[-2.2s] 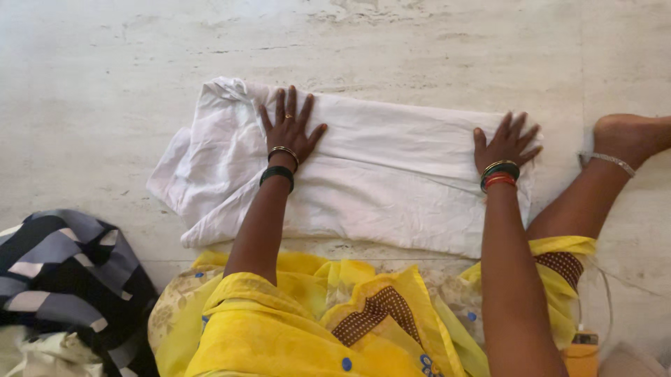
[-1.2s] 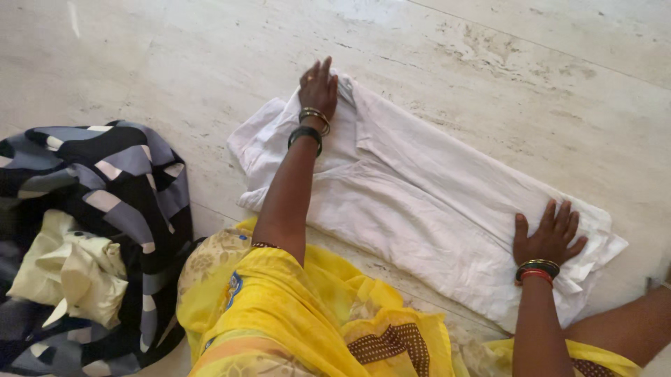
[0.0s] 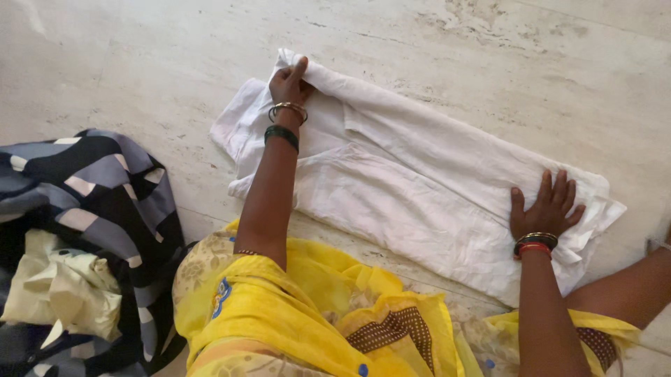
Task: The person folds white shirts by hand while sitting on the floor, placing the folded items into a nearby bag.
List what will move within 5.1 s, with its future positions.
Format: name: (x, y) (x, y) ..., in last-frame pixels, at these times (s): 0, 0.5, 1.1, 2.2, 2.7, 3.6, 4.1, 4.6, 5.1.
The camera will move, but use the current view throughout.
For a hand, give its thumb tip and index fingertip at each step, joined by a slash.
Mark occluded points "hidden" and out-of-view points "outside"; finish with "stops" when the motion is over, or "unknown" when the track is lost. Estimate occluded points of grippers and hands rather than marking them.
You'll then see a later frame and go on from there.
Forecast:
white shirt: (411, 173) (413, 174) (420, 183) (420, 188) (420, 188) (424, 186) (425, 190) (416, 179) (406, 175)
left hand: (304, 59)/(300, 63) (307, 54)/(285, 36) (341, 141)/(331, 141) (387, 138)/(381, 104) (382, 144)/(376, 107) (381, 170)/(389, 144) (369, 180)/(372, 168) (409, 152)/(400, 116) (410, 158)/(401, 122)
right hand: (515, 190)/(548, 173) (515, 188)/(548, 171) (515, 193)/(547, 177) (527, 184)/(563, 175) (472, 179)/(507, 158) (576, 233)/(571, 233) (585, 274)/(580, 261) (484, 170)/(521, 152) (567, 230)/(594, 236)

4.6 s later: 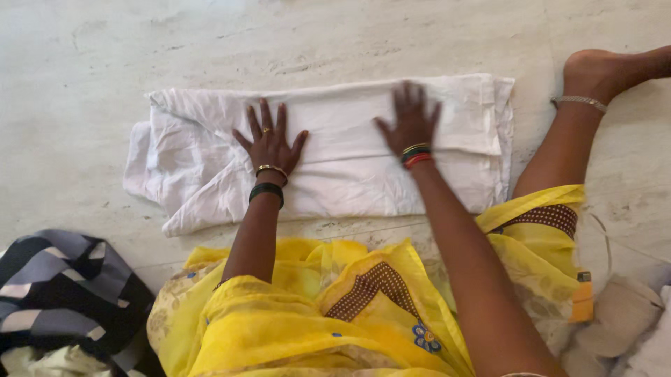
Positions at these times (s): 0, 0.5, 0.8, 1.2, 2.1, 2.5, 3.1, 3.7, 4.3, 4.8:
white shirt: (325, 154) (318, 154) (303, 160) (281, 159) (278, 171) (287, 170) (280, 163) (276, 171) (276, 166) (279, 168)
left hand: (304, 133)/(280, 105) (307, 138)/(284, 110) (300, 136)/(301, 117) (311, 134)/(305, 124) (367, 218)/(359, 198) (344, 174)/(338, 165) (355, 93)/(346, 76) (353, 144)/(345, 142) (358, 123)/(346, 125) (354, 143)/(335, 121)
right hand: (378, 117)/(402, 86) (475, 135)/(500, 129) (392, 125)/(407, 101) (414, 154)/(434, 126) (395, 188)/(420, 168) (360, 220)/(360, 204) (354, 225)/(352, 203) (356, 221)/(356, 202) (360, 218)/(358, 199) (377, 168)/(378, 155)

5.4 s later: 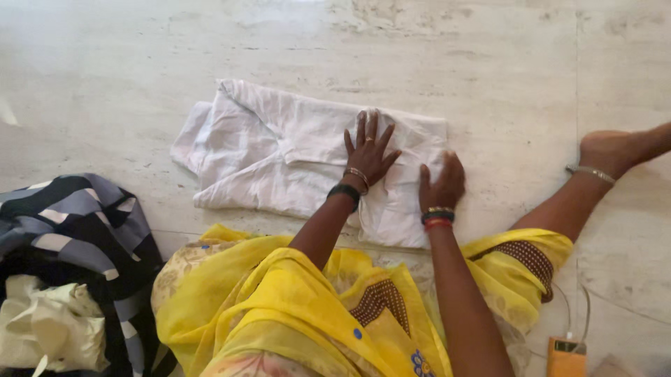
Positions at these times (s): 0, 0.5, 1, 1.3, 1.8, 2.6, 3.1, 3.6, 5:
white shirt: (318, 159) (279, 147) (267, 150) (265, 145) (270, 148) (316, 145) (320, 150) (319, 147) (49, 253)
left hand: (398, 150)/(392, 122) (305, 119)/(321, 112) (339, 145)/(334, 119) (335, 140)/(322, 113) (328, 145)/(327, 121) (354, 172)/(360, 132) (326, 151)/(320, 124) (303, 145)/(277, 136) (87, 259)/(17, 297)
right hand: (420, 165)/(443, 150) (353, 150)/(368, 124) (338, 185)/(343, 166) (338, 169)/(347, 151) (319, 143)/(332, 119) (406, 134)/(376, 129) (335, 137)/(347, 112) (352, 156)/(388, 139) (189, 242)/(179, 226)

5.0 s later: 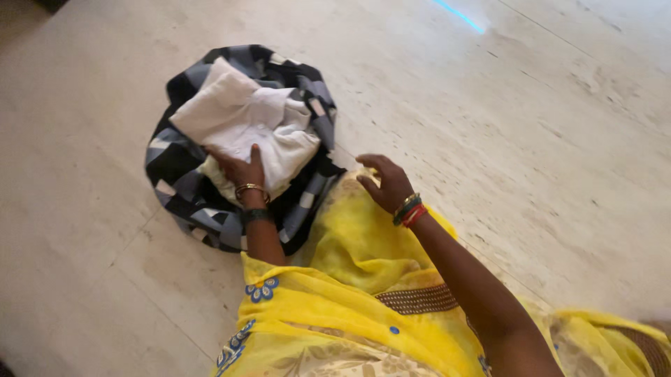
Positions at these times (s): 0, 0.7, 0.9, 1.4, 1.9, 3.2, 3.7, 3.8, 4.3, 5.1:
white shirt: (246, 124) (248, 143) stops
light blue button-up shirt: hidden outside outside outside (488, 162) (532, 220) (573, 194) (544, 184) (514, 176) (523, 193)
left hand: (257, 145)/(201, 144) outside outside/(582, 368) (570, 253)/(565, 222) (504, 218)/(497, 195) (482, 147)/(479, 127) (440, 173)/(458, 164) (401, 184)/(421, 170) (464, 239)/(466, 215) (465, 256)/(471, 251)
right hand: (360, 177)/(360, 160) outside outside outside outside (615, 242)/(632, 234) outside (629, 300)/(632, 292) (483, 259)/(485, 253) (478, 273)/(488, 261)

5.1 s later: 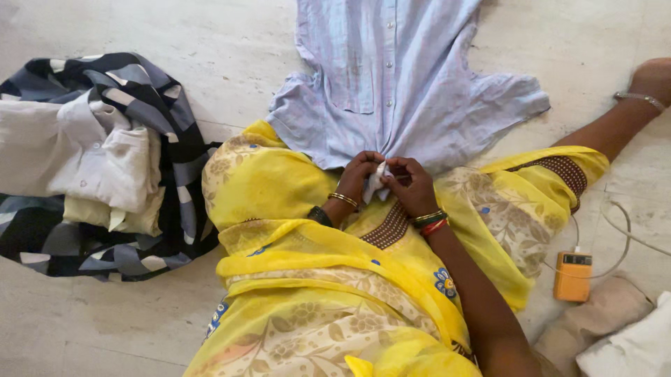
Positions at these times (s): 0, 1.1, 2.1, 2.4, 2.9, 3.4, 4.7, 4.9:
light blue button-up shirt: (390, 79) (395, 87) (392, 91) (392, 90) (389, 92) (390, 94) stops
left hand: (377, 166)/(381, 158) (382, 164)/(368, 160) (387, 163)/(384, 158) (388, 158)/(385, 158) (395, 161)/(397, 156) (387, 162)/(389, 157) (390, 170)/(387, 162) (391, 171)/(397, 161)
right hand: (387, 177)/(392, 161) (423, 164)/(432, 156) (394, 164)/(403, 157) (398, 162)/(400, 158) (401, 163)/(402, 158) (399, 166)/(401, 161) (397, 181)/(401, 170) (402, 178)/(407, 171)

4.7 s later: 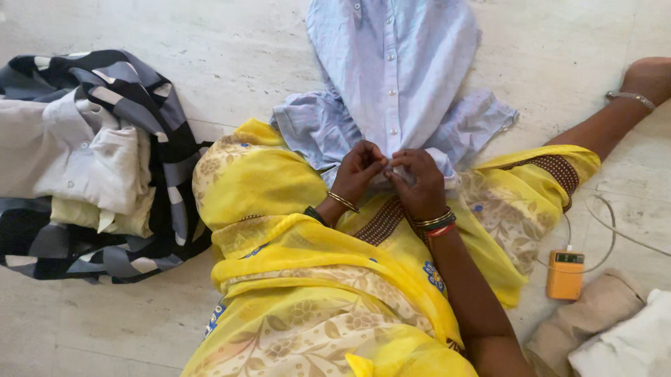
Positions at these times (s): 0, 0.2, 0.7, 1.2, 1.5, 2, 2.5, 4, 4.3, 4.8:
light blue button-up shirt: (392, 86) (390, 88) (393, 88) (394, 86) (395, 87) (397, 89) (399, 90) (393, 93) (402, 94) (403, 99)
left hand: (384, 163)/(381, 155) (385, 163)/(392, 153) (395, 160)/(396, 156) (377, 158)/(378, 150) (386, 152)/(373, 135) (388, 154)/(386, 151) (393, 157)/(390, 148) (390, 159)/(391, 155) (390, 143)/(395, 142) (373, 115)/(374, 116)
right hand: (392, 174)/(396, 163) (396, 171)/(401, 163) (404, 165)/(405, 157) (416, 165)/(419, 158) (459, 163)/(454, 157) (441, 149)/(452, 143) (401, 161)/(404, 154) (400, 163)/(405, 156) (409, 158)/(412, 151) (447, 159)/(442, 153)

